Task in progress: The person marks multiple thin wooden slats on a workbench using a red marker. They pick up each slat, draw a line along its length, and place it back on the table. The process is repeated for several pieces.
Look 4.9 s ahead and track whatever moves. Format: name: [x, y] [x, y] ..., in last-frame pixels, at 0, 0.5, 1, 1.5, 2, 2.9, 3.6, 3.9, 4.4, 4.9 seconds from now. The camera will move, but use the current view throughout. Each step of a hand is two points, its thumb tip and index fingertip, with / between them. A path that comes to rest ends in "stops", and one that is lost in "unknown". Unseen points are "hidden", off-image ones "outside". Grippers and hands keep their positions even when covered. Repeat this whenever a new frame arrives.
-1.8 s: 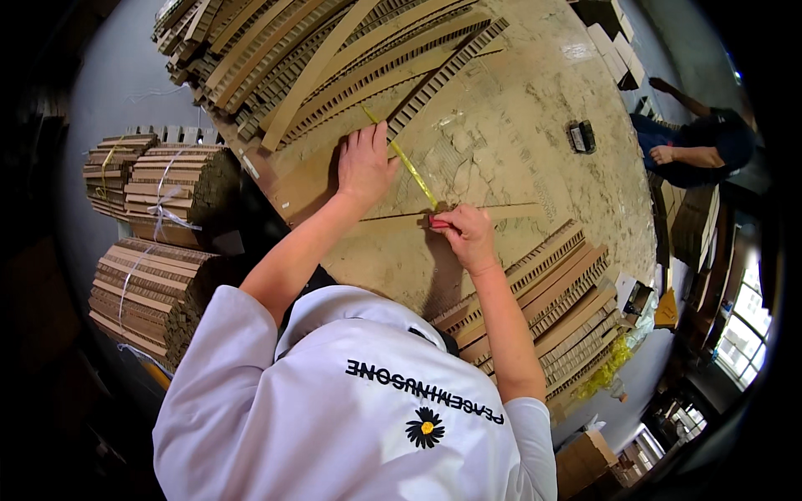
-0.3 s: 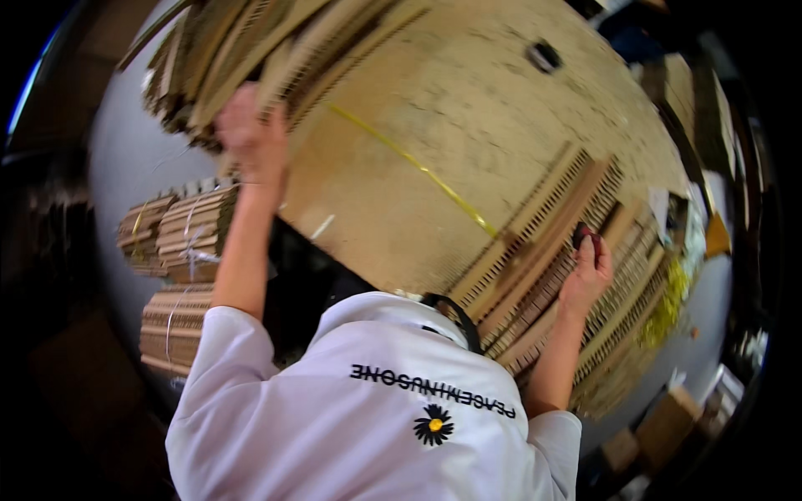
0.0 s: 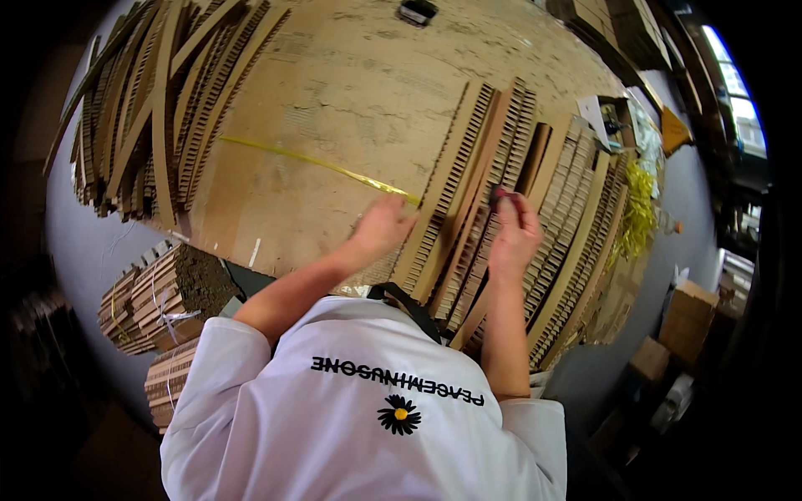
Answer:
small red-handled stamp marker: [500, 198] [497, 208] [403, 157] [390, 169] [390, 147] [404, 148] [431, 15] [434, 19] [401, 34] [295, 114]
honeycomb cardboard strip: [432, 188] [454, 182] [295, 110] [245, 125] hidden hidden hidden hidden hidden hidden
honeycomb cardboard strip: hidden hidden [330, 131] [293, 112] [280, 98] [249, 108] stops
honeycomb cardboard strip: hidden hidden [340, 137] [301, 128] [301, 128] [301, 128] [313, 103] [308, 126] [310, 134] [280, 153]
left hand: [409, 213]/[401, 202] [464, 233]/[442, 209] [337, 159]/[313, 138] [295, 146]/[277, 124] [284, 129]/[275, 107] [168, 105]/[143, 90] [308, 200]/[293, 180] [330, 211]/[318, 177] [291, 176]/[281, 163] [266, 186]/[254, 175]
right hand: [506, 204]/[509, 194] [502, 210]/[504, 204] [406, 152]/[409, 145] [394, 166]/[396, 158] [389, 136]/[393, 134] [405, 142]/[406, 138] [434, 16]/[441, 17] [432, 21]/[440, 21] [409, 30]/[407, 30] [304, 117]/[296, 108]

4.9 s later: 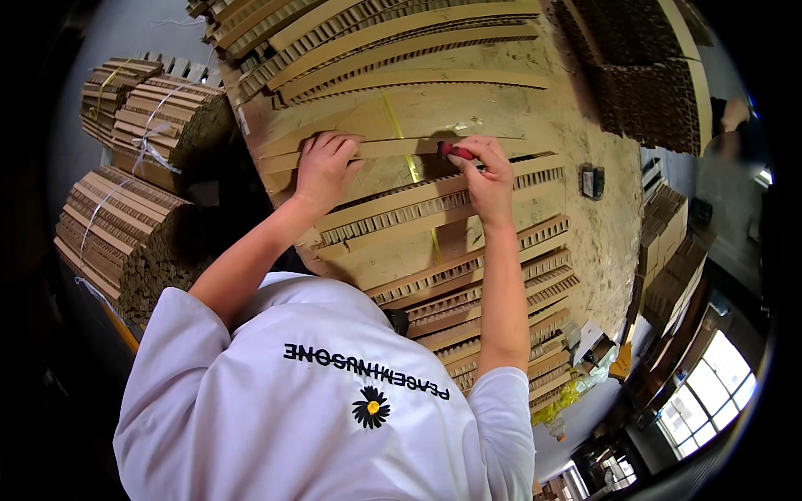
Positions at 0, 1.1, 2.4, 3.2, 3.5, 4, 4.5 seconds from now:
small red-handled stamp marker: [451, 149] [436, 144] [493, 190] [442, 147] stops
honeycomb cardboard strip: [395, 148] [391, 149] [405, 53] hidden hidden hidden hidden
honeycomb cardboard strip: [426, 195] [426, 195] [420, 187] [401, 146] [405, 147] [398, 149] [394, 150]
left hand: [358, 164]/[360, 145] [363, 165]/[362, 147] [400, 187]/[408, 164] [357, 163]/[369, 138] [357, 164]/[369, 139] [359, 166]/[369, 140] [352, 168]/[354, 140]
right hand: [453, 159]/[458, 148] [437, 150]/[442, 142] [499, 200]/[504, 191] [446, 152]/[448, 141] [445, 147]/[447, 137] [444, 149]/[447, 140] [441, 150]/[447, 145]

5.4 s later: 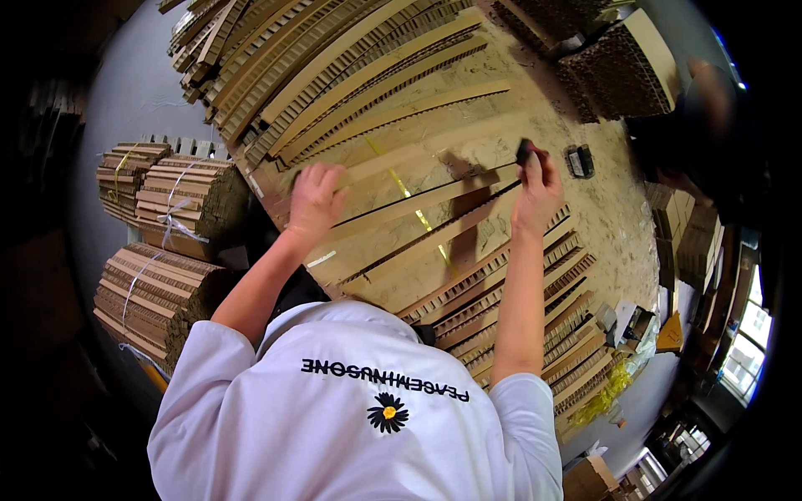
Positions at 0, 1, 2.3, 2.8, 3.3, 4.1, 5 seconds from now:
small red-handled stamp marker: [525, 152] [456, 190] [450, 195] [449, 192] [484, 216] [474, 219] [474, 220]
honeycomb cardboard strip: [401, 153] [389, 114] hidden hidden hidden hidden hidden
honeycomb cardboard strip: [416, 203] [413, 202] [412, 86] [368, 86] hidden hidden hidden
honeycomb cardboard strip: [429, 242] [429, 242] [429, 242] [417, 203] [427, 200] [416, 205] [436, 209]
left hand: [341, 188]/[340, 169] [375, 225]/[385, 205] [352, 163]/[346, 129] [369, 207]/[371, 181] [375, 231]/[380, 210] [376, 229]/[381, 208] [390, 283]/[397, 235]
right hand: [527, 158]/[526, 152] [457, 195]/[458, 186] [459, 199]/[455, 193] [455, 195]/[454, 191] [487, 218]/[488, 210] [479, 220]/[479, 212] [478, 224]/[479, 220]

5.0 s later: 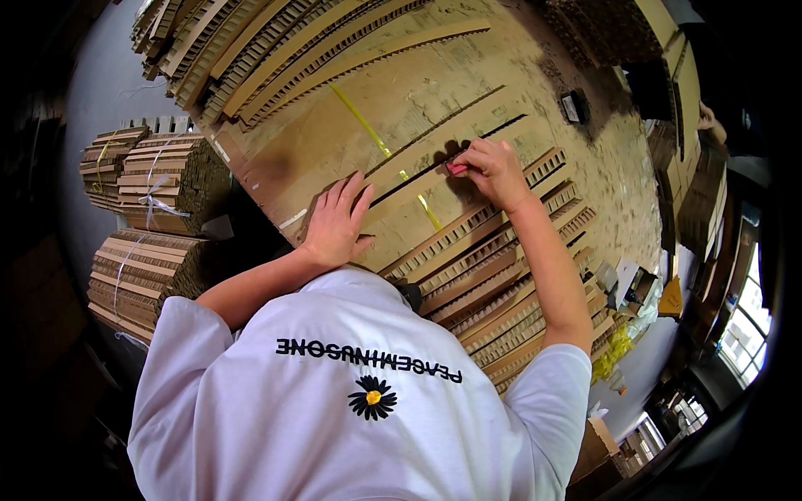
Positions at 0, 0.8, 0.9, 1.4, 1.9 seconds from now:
small red-handled stamp marker: [456, 167] [545, 143] [576, 179] [530, 238] [466, 199]
honeycomb cardboard strip: [469, 220] [469, 220] [469, 220] [469, 220] [448, 184]
left hand: [369, 240]/[372, 188] [362, 223]/[369, 183] [362, 222]/[369, 184] [305, 69]/[297, 26] [404, 234]/[413, 182]
right hand: [461, 171]/[462, 166] [539, 153]/[538, 147] [577, 183]/[576, 175] [538, 247]/[535, 239] [472, 200]/[469, 195]

